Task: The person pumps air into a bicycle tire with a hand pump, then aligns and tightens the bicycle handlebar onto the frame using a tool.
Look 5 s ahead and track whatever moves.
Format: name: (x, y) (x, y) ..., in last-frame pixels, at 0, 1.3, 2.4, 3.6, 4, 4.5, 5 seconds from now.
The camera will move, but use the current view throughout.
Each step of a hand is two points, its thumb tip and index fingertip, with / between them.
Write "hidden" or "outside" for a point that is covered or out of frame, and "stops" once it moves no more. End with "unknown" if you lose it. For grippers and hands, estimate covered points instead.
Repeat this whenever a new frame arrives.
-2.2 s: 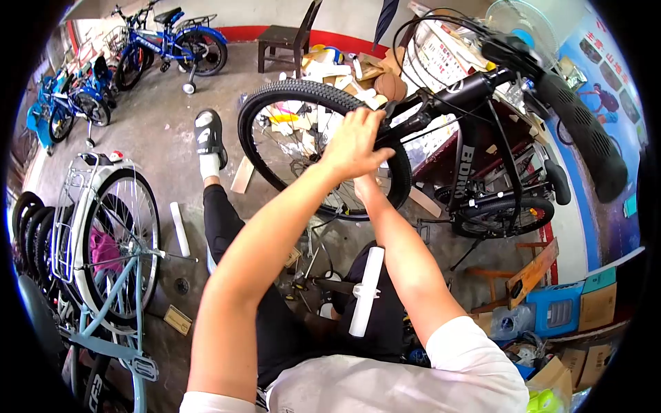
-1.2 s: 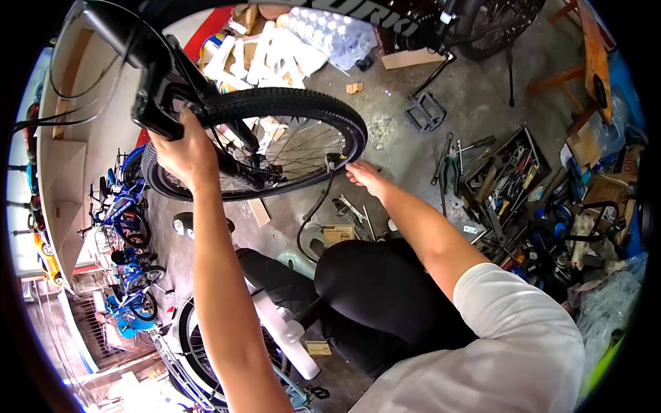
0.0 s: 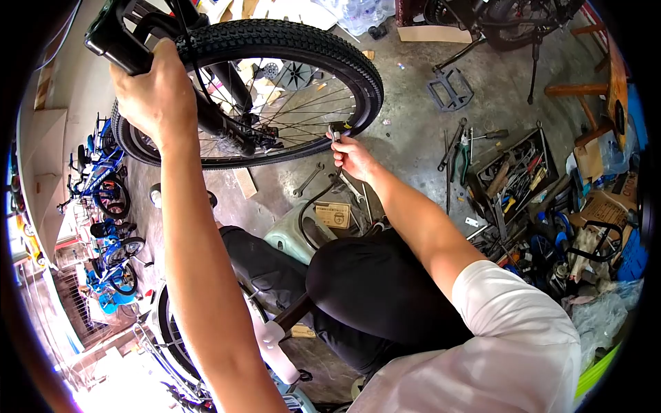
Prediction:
black mountain bicycle: (248, 62) (246, 66) (256, 77) (244, 65) (249, 59) (246, 64) (243, 70)
small black valve cap: hidden hidden (393, 138) (332, 134) (337, 126) (337, 126) hidden
right hand: (333, 140)/(325, 135) (320, 149)/(335, 149) (391, 140)/(397, 134) (331, 132)/(340, 135) (338, 122)/(340, 123) (338, 124)/(339, 125) (346, 145)/(336, 116)

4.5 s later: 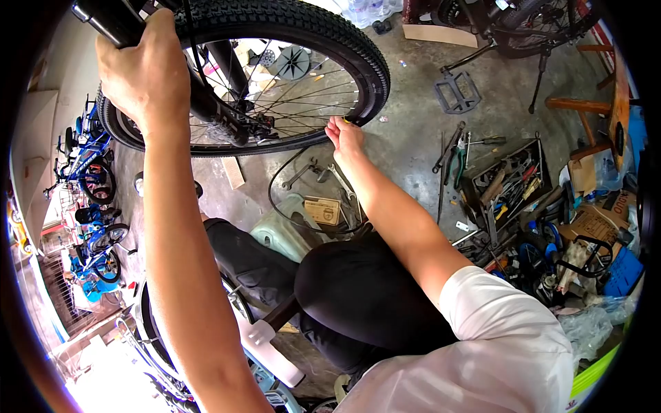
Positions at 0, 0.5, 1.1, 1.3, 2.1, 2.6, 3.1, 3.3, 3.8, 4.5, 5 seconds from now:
black mountain bicycle: (248, 46) (243, 54) (247, 56) (247, 53) (250, 54) (251, 56) (241, 73) (239, 76) (230, 81) (236, 77) (240, 87)
right hand: (334, 118)/(336, 119) (342, 140)/(334, 110) (337, 146)/(335, 117) (338, 144)/(341, 111) (337, 150)/(340, 123) (339, 124)/(336, 112) stops

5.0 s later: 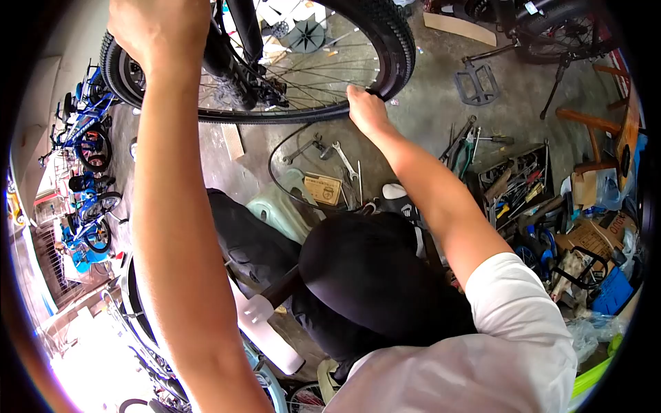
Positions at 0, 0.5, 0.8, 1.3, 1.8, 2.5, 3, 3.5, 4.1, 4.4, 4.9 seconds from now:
black mountain bicycle: (263, 36) (262, 39) (261, 45) (263, 43) (260, 35) outside (317, 1) (284, 30) (232, 43) (213, 46) (205, 51)
floor pump with white handle and hose: (277, 292) (277, 292) (277, 292) (277, 292) (277, 292) (277, 292) (277, 292) (277, 292) (277, 292) (333, 304) (323, 323)
left hand: outside outside outside outside outside (121, 45)/(109, 44) (100, 111)/(97, 112) (96, 139)/(94, 142) (197, 180)/(196, 183) (334, 210)/(331, 211) (307, 188)/(314, 181)
right hand: (352, 97)/(352, 93) (354, 94)/(355, 93) (352, 95)/(355, 94) (353, 95)/(355, 95) (378, 136)/(378, 118) (474, 218)/(475, 208) (509, 214)/(510, 206) unknown

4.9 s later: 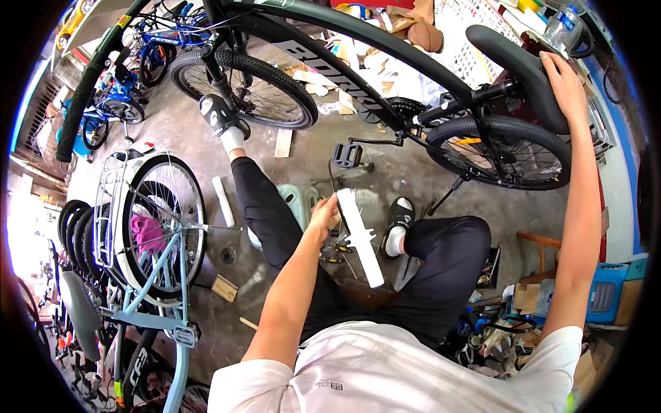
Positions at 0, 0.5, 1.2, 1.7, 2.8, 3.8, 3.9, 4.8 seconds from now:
floor pump with white handle and hose: (353, 240) (356, 238) (354, 225) (381, 212) (462, 217) (384, 249) (387, 242) (95, 287)
left hand: (334, 196)/(333, 200) (338, 210)/(332, 213) (330, 206)/(336, 210) (318, 211)/(323, 203) (355, 194)/(356, 189) (389, 240)/(430, 249) (404, 246)/(439, 244) (110, 239)/(110, 245)
right hand: (545, 56)/(545, 53) (545, 56)/(546, 52) (551, 76)/(555, 61) (358, 205)/(354, 172) (355, 214)/(372, 184) (428, 263)/(443, 218) (460, 276)/(477, 221) (360, 284)/(352, 272)

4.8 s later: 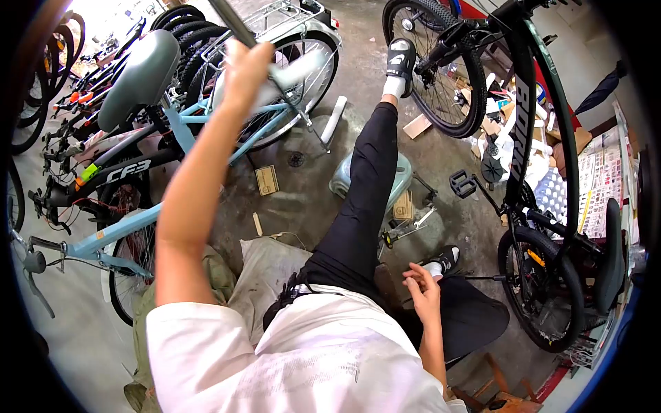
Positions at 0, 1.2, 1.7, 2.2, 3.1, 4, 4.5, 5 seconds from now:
black mountain bicycle: (522, 145) (522, 145) (522, 145) (522, 145) (522, 145) (522, 145) (535, 104) (560, 138)
floor pump with white handle and hose: (253, 54) (197, 60) hidden hidden hidden hidden hidden hidden
black and yellow screwdriver: (389, 237) (389, 237) (389, 237) (394, 235) (419, 229) (469, 196) outside (491, 34)
left hand: (267, 46)/(254, 51) (198, 44)/(194, 42) (406, 148)/(421, 138) (391, 249)/(392, 245) (415, 245)/(418, 237) (471, 202)/(467, 193) (452, 5)/outside (497, 51)/(477, 25)
right hand: (408, 280)/(410, 266) (395, 278)/(397, 270) (500, 209)/(497, 206) (472, 206)/(476, 199) (466, 183)/(469, 178) (550, 136)/(557, 123) (550, 112)/(564, 113) (568, 152)/(581, 151)

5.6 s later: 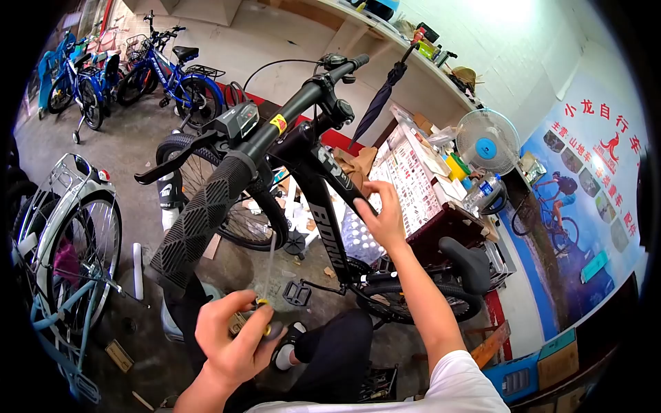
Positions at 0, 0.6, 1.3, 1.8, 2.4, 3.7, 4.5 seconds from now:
black mountain bicycle: (328, 212) (346, 235) stops
black and yellow screwdriver: (263, 299) (318, 222) (323, 201) (321, 194) (315, 194) (308, 190) (315, 196)
left hand: (277, 327)/(265, 309) (296, 250)/(316, 229) (304, 227)/(322, 208) (305, 224)/(322, 199) (311, 221)/(315, 204) (306, 205)/(302, 192) (297, 205)/(301, 186)
right hand: (358, 201)/(368, 186) (359, 143)/(340, 134) (346, 135)/(333, 129) (346, 135)/(331, 130) (328, 155)/(307, 164) (317, 176)/(300, 181) (315, 196)/(333, 162)

